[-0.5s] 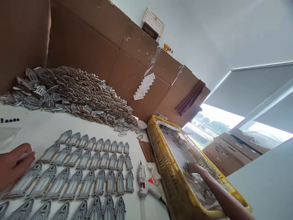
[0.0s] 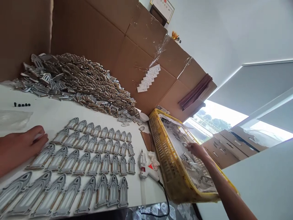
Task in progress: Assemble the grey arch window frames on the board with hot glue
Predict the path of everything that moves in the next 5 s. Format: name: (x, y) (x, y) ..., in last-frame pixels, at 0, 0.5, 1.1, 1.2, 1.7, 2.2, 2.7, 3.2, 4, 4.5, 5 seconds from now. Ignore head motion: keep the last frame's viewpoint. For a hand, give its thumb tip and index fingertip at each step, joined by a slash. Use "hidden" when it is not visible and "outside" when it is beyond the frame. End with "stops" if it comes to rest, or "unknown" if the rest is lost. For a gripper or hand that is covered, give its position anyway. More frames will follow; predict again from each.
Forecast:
stack of translucent window panes: hidden (39, 135) (41, 136) (40, 135) (40, 137) (38, 135) (43, 131) (39, 132) (106, 199) outside outside
right hand: (183, 143)/(185, 144) (149, 185)/(152, 186) (140, 205)/(133, 194) (140, 204)/(133, 193) (142, 197)/(137, 185) (152, 178)/(147, 166) (150, 177)/(146, 166) (151, 176)/(147, 164) (134, 178)/(132, 177) (139, 184)/(138, 182) (138, 183)/(137, 181)

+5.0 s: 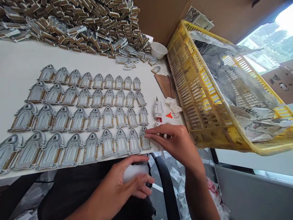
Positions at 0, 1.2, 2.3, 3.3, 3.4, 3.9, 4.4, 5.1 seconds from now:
stack of translucent window panes: (135, 173) (124, 170) (114, 170) (114, 180) stops
translucent window pane: hidden (140, 161) (134, 146) (132, 148) stops
left hand: (151, 171)/(148, 161) (140, 164)/(142, 159) (130, 164)/(134, 155) (131, 174)/(134, 172) (130, 175)/(134, 175) (131, 172)/(134, 171) (129, 174)/(132, 172) (128, 174)/(132, 173)
right hand: (147, 136)/(145, 134) (140, 154)/(140, 150) (133, 143)/(133, 139) (138, 151)/(134, 146) (138, 155)/(131, 142) (143, 158)/(135, 142) (140, 158)/(133, 146) (141, 158)/(134, 152)

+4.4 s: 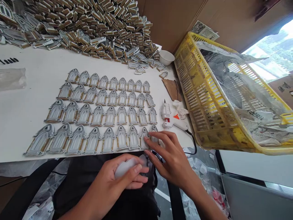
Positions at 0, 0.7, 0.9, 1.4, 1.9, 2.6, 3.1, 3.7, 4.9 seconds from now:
stack of translucent window panes: (127, 167) (127, 167) (127, 168) (126, 169) (125, 169) (121, 170) (105, 173) (106, 174) (100, 178)
translucent window pane: hidden hidden hidden (141, 143) (134, 141) (134, 138) stops
translucent window pane: hidden hidden hidden hidden hidden hidden (125, 158) (121, 141) (119, 138)
left hand: (143, 162)/(144, 164) (142, 162)/(143, 164) (142, 163)/(143, 164) (140, 164)/(139, 153) (137, 162)/(137, 154) (137, 166)/(137, 171) (123, 161)/(128, 163) (121, 161)/(125, 154) (116, 167)/(123, 169)
right hand: (150, 151)/(145, 140) (151, 152)/(146, 145) (154, 156)/(149, 147) (143, 142)/(137, 137) (135, 137)/(130, 134) (136, 158)/(132, 149) (126, 154)/(124, 154) (123, 137)/(120, 135) (124, 150)/(120, 138)

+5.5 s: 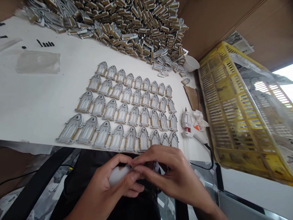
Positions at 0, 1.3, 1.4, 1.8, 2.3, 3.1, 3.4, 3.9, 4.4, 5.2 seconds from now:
stack of translucent window panes: (119, 175) (107, 175) (107, 175) (97, 174) (98, 173) (98, 173) (91, 177) (87, 176) (81, 181) (75, 177)
translucent window pane: hidden hidden hidden hidden hidden hidden hidden hidden (91, 165) (97, 138)
left hand: (138, 170)/(135, 169) (129, 167)/(134, 168) (127, 168)/(132, 169) (113, 164)/(119, 160) (112, 165)/(119, 157) (112, 164)/(119, 157) (112, 171)/(115, 163) (106, 168)/(108, 160) (94, 173)/(99, 160) (91, 162)/(101, 153)
right hand: (138, 173)/(132, 165) (125, 166)/(120, 162) (123, 164)/(118, 161) (120, 136)/(116, 134) (118, 135)/(117, 135) (120, 139)/(119, 136) (110, 175)/(104, 169) (118, 155)/(116, 143) (100, 162)/(93, 160) (104, 133)/(100, 131)

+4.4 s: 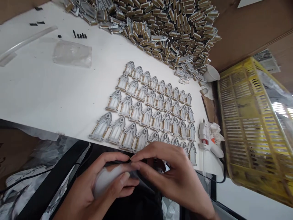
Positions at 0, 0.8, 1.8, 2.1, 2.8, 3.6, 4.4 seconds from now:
stack of translucent window panes: (109, 177) (106, 173) (94, 171) (90, 170) (78, 177) (63, 171) (51, 173)
translucent window pane: (130, 166) (129, 138) (126, 139) (126, 139) (126, 139) hidden hidden
left hand: (123, 173)/(121, 159) (124, 162)/(124, 152) (108, 158)/(115, 150) (105, 157)/(110, 147) (109, 165)/(111, 157) (72, 156)/(92, 144) (79, 156)/(92, 153)
right hand: (136, 164)/(131, 161) (134, 134)/(131, 131) (128, 132)/(124, 128) (121, 128)/(117, 126) (104, 176)/(97, 169) (102, 122)/(98, 121) (85, 148)/(84, 138)

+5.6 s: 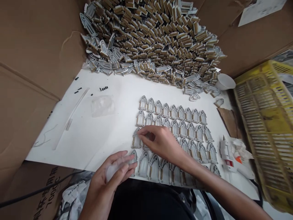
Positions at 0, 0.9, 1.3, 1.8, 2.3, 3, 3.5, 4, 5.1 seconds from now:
stack of translucent window panes: (114, 171) (122, 177) (123, 180) (128, 181) (144, 184) (147, 188) (145, 184) (157, 182) (156, 188)
translucent window pane: hidden (145, 150) (147, 141) stops
translucent window pane: hidden hidden hidden hidden (161, 179) (160, 144) (164, 147) stops
translucent window pane: hidden hidden hidden hidden hidden hidden hidden (175, 160) (172, 149)
left hand: (127, 162)/(126, 154) (140, 165)/(133, 157) (141, 167)/(135, 161) (142, 171)/(138, 163) (168, 179)/(155, 162) (161, 176)/(155, 168) (160, 174)/(153, 160) (167, 178)/(165, 164) (174, 179)/(166, 168)
right hand: (142, 137)/(137, 136) (148, 148)/(143, 145) (149, 138)/(145, 136) (151, 140)/(148, 135) (167, 178)/(156, 171) (163, 143)/(159, 140) (167, 160)/(160, 152) (180, 158)/(172, 151) (178, 155)/(173, 147)

